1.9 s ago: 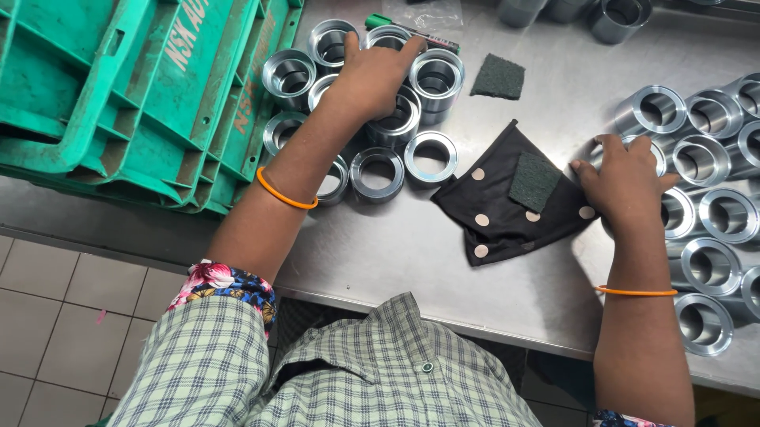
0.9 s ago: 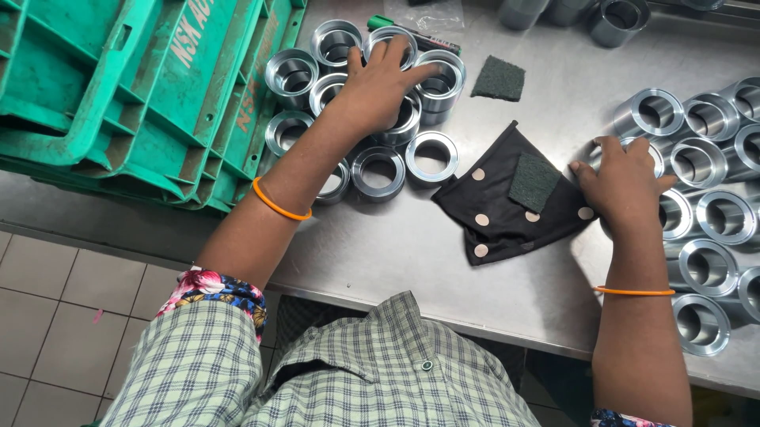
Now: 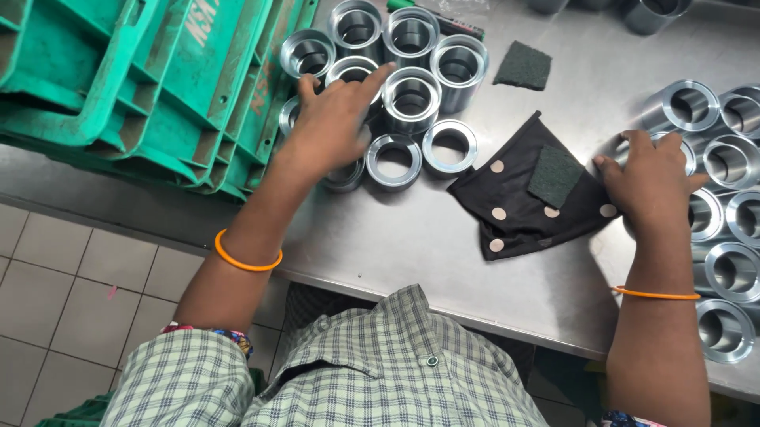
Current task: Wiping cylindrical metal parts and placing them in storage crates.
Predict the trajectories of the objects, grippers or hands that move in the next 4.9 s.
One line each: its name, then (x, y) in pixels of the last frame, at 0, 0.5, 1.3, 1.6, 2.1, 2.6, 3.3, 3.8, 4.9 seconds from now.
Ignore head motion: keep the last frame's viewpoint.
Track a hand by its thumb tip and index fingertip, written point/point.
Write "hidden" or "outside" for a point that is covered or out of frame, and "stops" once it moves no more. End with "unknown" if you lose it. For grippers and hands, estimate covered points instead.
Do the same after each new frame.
shiny steel ring: (667, 155) (664, 154) (528, 157) (532, 156) (531, 156) (482, 142) (384, 157) (320, 99) (300, 103)
shiny steel ring: (689, 106) (689, 106) (689, 106) (689, 106) (689, 106) (689, 106) (689, 106) (659, 119) (542, 163)
left hand: (359, 128)/(386, 58) (359, 122)/(395, 54) (519, 195)/(522, 173) (523, 201)/(528, 170) (519, 201)/(522, 169) (441, 106)/(488, 118) (414, 181)/(389, 115) (378, 138)/(311, 39) (535, 209)/(535, 178)
right hand: (600, 161)/(629, 138) (616, 154)/(618, 136) (513, 158)/(515, 134) (516, 163)/(515, 141) (514, 165)/(508, 142) (494, 171)/(513, 126) (554, 159)/(553, 142) (626, 137)/(630, 115) (520, 168)/(533, 131)

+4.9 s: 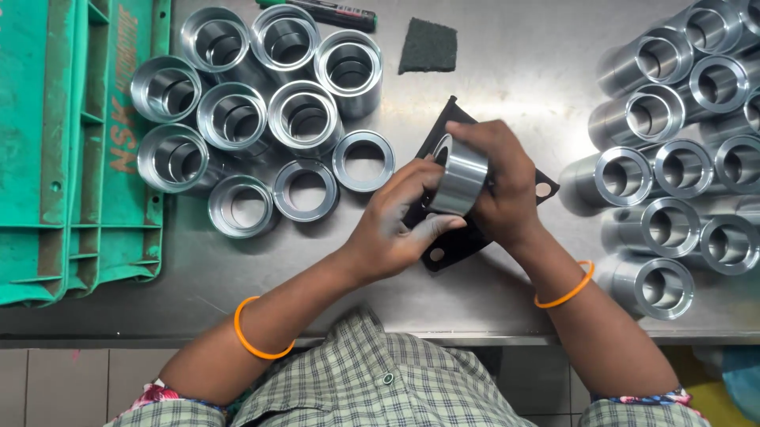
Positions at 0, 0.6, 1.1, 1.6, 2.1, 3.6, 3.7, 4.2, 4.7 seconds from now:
shiny steel ring: (458, 176) (412, 153) (391, 200) (238, 241) (221, 229) (230, 205) stops
shiny steel ring: hidden (571, 117) (571, 117) (603, 112) (507, 141) (413, 166) (411, 166) (410, 208) (326, 196)
left hand: (462, 227)/(457, 190) (369, 136)/(413, 141) (364, 146)/(423, 144) (301, 241)/(255, 186) (343, 217)/(322, 175) (375, 159)/(413, 159) (355, 150)/(409, 148) (374, 152)/(429, 151) (368, 216)/(351, 141)
right hand: (445, 172)/(451, 127) (435, 167)/(434, 126) (408, 228)/(401, 163) (586, 114)/(596, 89) (519, 150)/(522, 105) (440, 189)/(424, 165) (432, 196)/(429, 150) (416, 248)/(401, 184) (611, 131)/(658, 102)

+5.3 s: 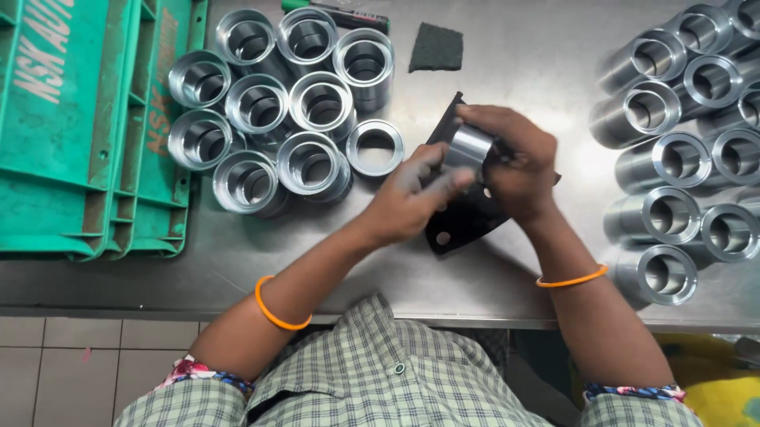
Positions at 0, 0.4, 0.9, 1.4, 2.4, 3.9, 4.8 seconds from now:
shiny steel ring: (470, 152) (449, 165) (446, 171) (432, 166) (445, 208) (444, 180) (425, 155)
dark green scouring pad: (486, 156) (486, 156) (486, 156) (486, 156) (528, 148) (470, 131) (484, 153)
left hand: (460, 176)/(467, 166) (454, 212)/(452, 173) (451, 220)/(449, 182) (450, 206)/(450, 165) (455, 235)/(451, 209) (456, 212)/(456, 185) (415, 191)/(422, 170)
right hand: (470, 141)/(464, 108) (443, 159)/(433, 126) (432, 173)/(432, 129) (439, 181)/(423, 178) (547, 86)/(520, 117) (455, 119)/(447, 97) (431, 163)/(427, 134)

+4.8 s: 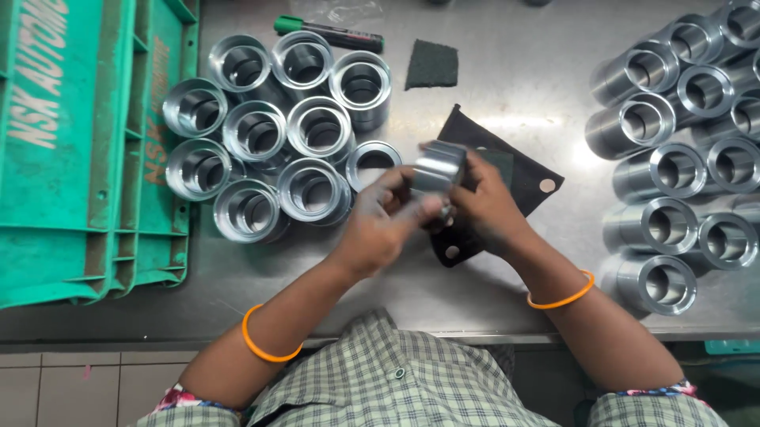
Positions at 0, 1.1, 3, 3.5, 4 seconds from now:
shiny steel ring: (247, 210) (247, 210) (247, 210) (247, 210) (272, 226)
shiny steel ring: (311, 190) (311, 190) outside hidden hidden
shiny steel ring: (438, 170) (385, 188) hidden hidden hidden
left hand: (429, 205)/(435, 185) (424, 208)/(410, 127) outside unknown
right hand: (444, 177)/(439, 149) (432, 213)/(441, 199) unknown

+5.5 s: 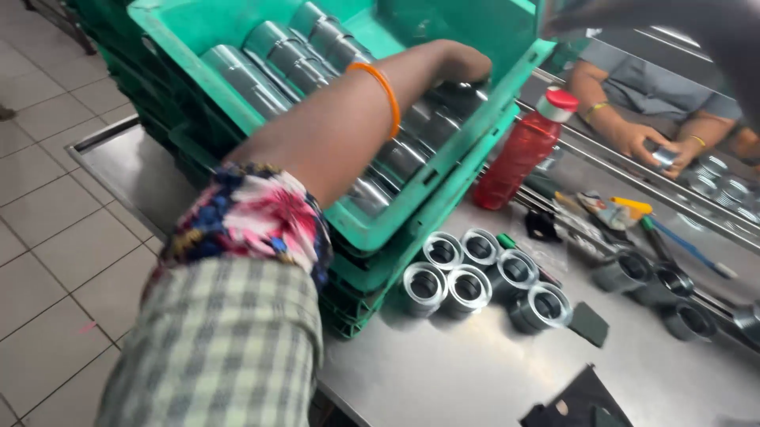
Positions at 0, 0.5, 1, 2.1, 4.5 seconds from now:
shiny steel ring: (424, 286) (424, 286) (424, 286) (447, 332) hidden
stack of steel rings: (541, 308) (541, 308) (587, 384) (509, 297) hidden
stack of steel rings: (513, 273) (513, 273) (513, 273) (513, 273) (498, 310)
left hand: (463, 74)/(460, 79) (448, 87)/(450, 88) (565, 361)/(623, 258) (438, 346)/(470, 300) unknown

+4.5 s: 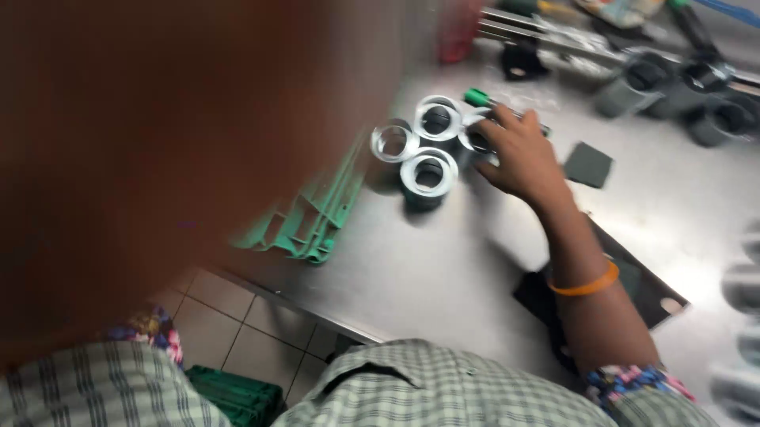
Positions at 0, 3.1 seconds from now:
right hand: (481, 165)/(476, 134) (444, 156)/(435, 118)

